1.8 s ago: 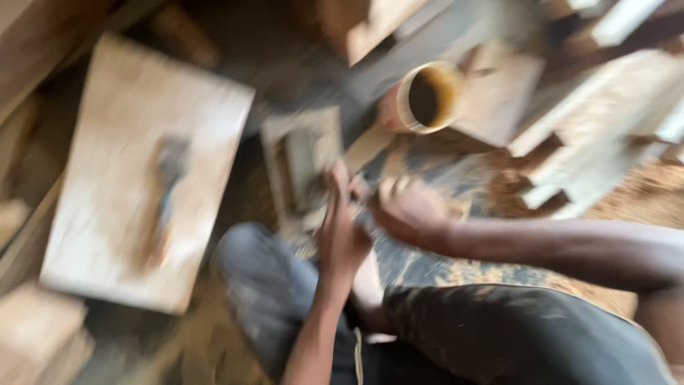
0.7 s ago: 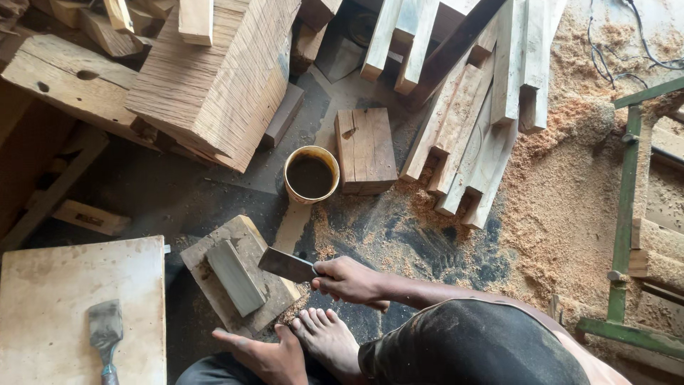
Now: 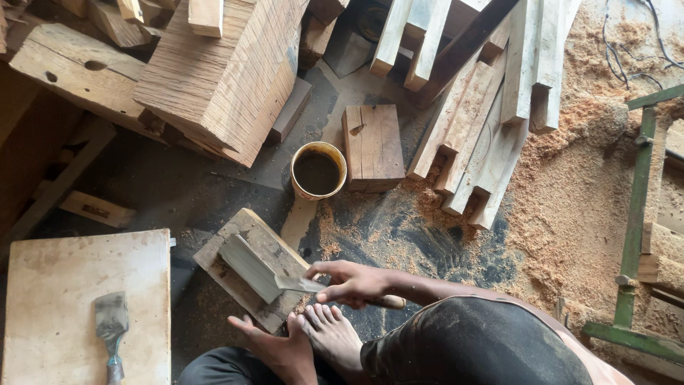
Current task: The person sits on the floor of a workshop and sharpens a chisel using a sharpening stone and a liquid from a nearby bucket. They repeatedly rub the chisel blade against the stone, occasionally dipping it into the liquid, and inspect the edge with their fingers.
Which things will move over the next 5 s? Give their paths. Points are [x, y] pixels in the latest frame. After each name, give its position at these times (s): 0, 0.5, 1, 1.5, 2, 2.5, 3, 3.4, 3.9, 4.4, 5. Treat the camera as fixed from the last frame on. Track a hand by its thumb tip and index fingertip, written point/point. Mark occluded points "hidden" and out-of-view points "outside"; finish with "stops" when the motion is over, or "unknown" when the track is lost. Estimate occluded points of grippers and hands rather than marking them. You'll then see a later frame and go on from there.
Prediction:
wide chisel with wooden handle and blue collar: [340, 292] [326, 270] [315, 258] [315, 257] [314, 255] [315, 259] [309, 253] [305, 245] [291, 235] stops
left hand: [294, 317]/[228, 322] [290, 312]/[227, 319] [296, 308]/[264, 291] [300, 312]/[262, 284] [299, 308]/[259, 281] [296, 313]/[259, 280] [285, 304]/[255, 273] [281, 295]/[249, 268] [265, 281]/[235, 256] stops
right hand: [319, 299]/[305, 285] [281, 285]/[294, 278] [266, 293]/[277, 271] [283, 293]/[276, 272] [292, 296]/[263, 272] [289, 296]/[261, 275] [279, 286]/[257, 269] [276, 285]/[251, 262] [262, 264]/[235, 250] [261, 272]/[231, 244] [257, 275]/[235, 245]

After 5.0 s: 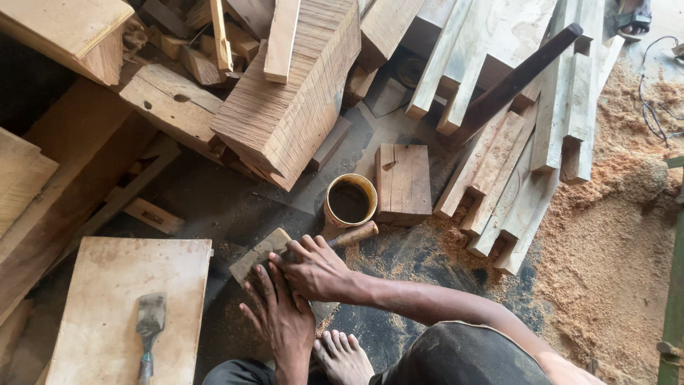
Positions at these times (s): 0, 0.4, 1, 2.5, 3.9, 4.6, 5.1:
wide chisel with wooden handle and blue collar: [318, 250] [320, 249] [316, 249] [327, 265] [335, 273] [313, 251] [365, 290]
left hand: [296, 288]/[271, 264] [298, 288]/[271, 263] [292, 283]/[264, 262] [309, 310]/[277, 281] [304, 306]/[277, 280] [282, 280]/[258, 256] [291, 317]/[266, 296]
right hand: [289, 284]/[273, 254] [292, 287]/[274, 254] [291, 285]/[271, 256] [306, 306]/[285, 280] [303, 314]/[285, 282] [283, 286]/[265, 251] [340, 302]/[310, 286]

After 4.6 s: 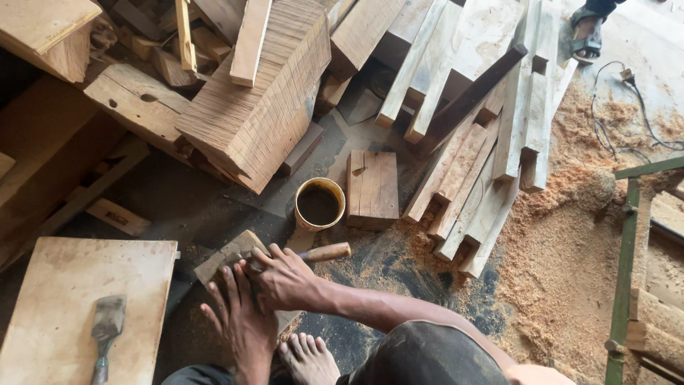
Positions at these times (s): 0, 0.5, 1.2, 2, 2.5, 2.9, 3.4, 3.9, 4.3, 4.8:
wide chisel with wooden handle and blue collar: [292, 259] [343, 297] [354, 290] [315, 283] [312, 275] [309, 268] [297, 252] [327, 284] [306, 252] [331, 286]
left hand: [260, 288]/[235, 265] [268, 326]/[243, 305] [305, 284]/[231, 309] [292, 316]/[238, 319] [306, 321]/[264, 302] [303, 305]/[253, 289] [289, 284]/[240, 269] [314, 327]/[266, 305] [294, 285]/[247, 271] [318, 321]/[268, 299]
right hand: [260, 295]/[242, 260] [318, 310]/[287, 294] [348, 248]/[328, 259] [293, 302]/[269, 282] [282, 298]/[263, 283] [276, 291]/[260, 277] [264, 273]/[248, 257] [300, 315]/[277, 301] [270, 271]/[259, 262] [297, 306]/[282, 291]

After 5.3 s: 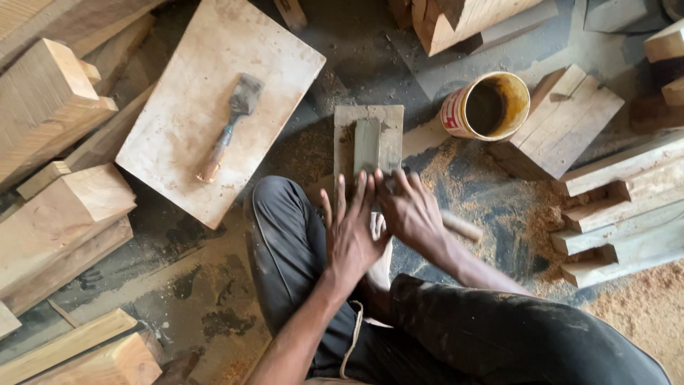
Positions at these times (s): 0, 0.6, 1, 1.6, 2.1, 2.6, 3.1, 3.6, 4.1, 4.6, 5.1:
wide chisel with wooden handle and blue collar: [425, 210] [427, 212] [432, 149] [439, 147] [422, 151] [423, 155] [423, 179] [424, 206] [428, 180] [434, 157] [436, 138]
left hand: [392, 227]/[365, 178] [396, 227]/[366, 176] [397, 178]/[369, 133] [399, 181]/[373, 134] [388, 180]/[357, 135] [392, 182]/[359, 140] [392, 207]/[359, 164] [396, 233]/[362, 188] [396, 213]/[361, 170] [397, 196]/[366, 149] [399, 176]/[367, 130]
right hand: [383, 203]/[380, 190] [387, 201]/[377, 178] [392, 149]/[382, 122] [401, 155]/[385, 121] [381, 162]/[368, 127] [391, 160]/[372, 133] [391, 179]/[372, 156] [399, 210]/[376, 182] [392, 195]/[375, 157] [398, 158]/[380, 132] [395, 142]/[381, 116]

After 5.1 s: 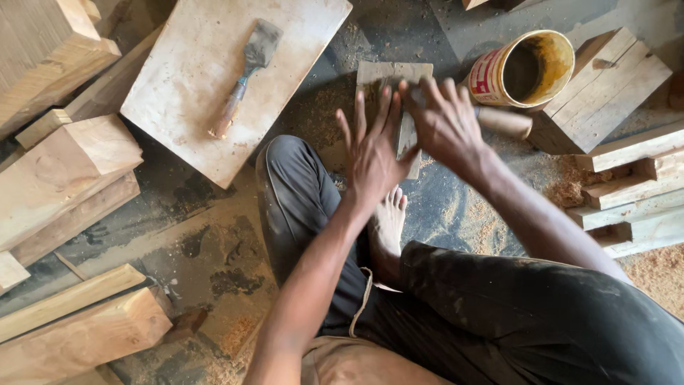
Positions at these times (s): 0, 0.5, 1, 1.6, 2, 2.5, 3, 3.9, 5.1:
wide chisel with wooden handle and blue collar: [465, 111] [467, 111] [443, 171] [455, 167] [459, 152] [455, 179] [452, 184] [444, 196] [454, 116]
left hand: [420, 150]/[391, 98] [420, 150]/[392, 99] [405, 196]/[384, 150] [421, 179]/[415, 136] [420, 163]/[410, 121] [404, 182]/[403, 141] [400, 184]/[398, 141] [390, 180]/[394, 132] [399, 133]/[404, 80]
right hand: [419, 113]/[408, 83] [419, 120]/[407, 84] [449, 182]/[455, 152] [479, 217]/[477, 170] [485, 182]/[485, 160] [477, 208]/[476, 186] [473, 203]/[470, 184] [471, 208]/[465, 192] [478, 143]/[474, 124]

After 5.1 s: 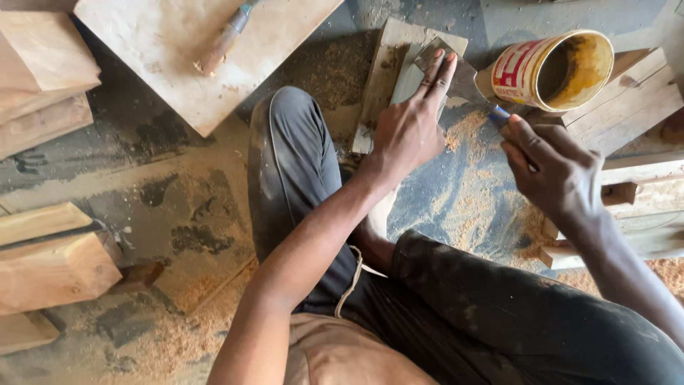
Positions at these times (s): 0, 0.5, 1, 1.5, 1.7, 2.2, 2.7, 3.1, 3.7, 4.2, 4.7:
wide chisel with wooden handle and blue collar: [492, 110] [493, 132] [498, 143] [494, 168] [498, 147] [506, 134] [500, 127] [495, 152] [508, 128] [503, 139] [508, 125]
left hand: [421, 115]/[445, 55] [421, 144]/[440, 85] [424, 147]/[448, 93] [422, 165]/[447, 114] [430, 139]/[452, 92] [441, 128]/[468, 72] [429, 124]/[456, 69] [422, 149]/[444, 97] [436, 124]/[466, 67] [431, 139]/[459, 81] [435, 122]/[460, 63]
right hand: [509, 146]/[514, 125] [512, 171]/[511, 146] [518, 178]/[517, 151] [508, 204]/[511, 179] [516, 187]/[516, 159] [523, 177]/[526, 148] [516, 167]/[522, 140] [510, 190]/[514, 163] [525, 168]/[528, 142] [519, 174]/[521, 148] [523, 162]/[524, 134]

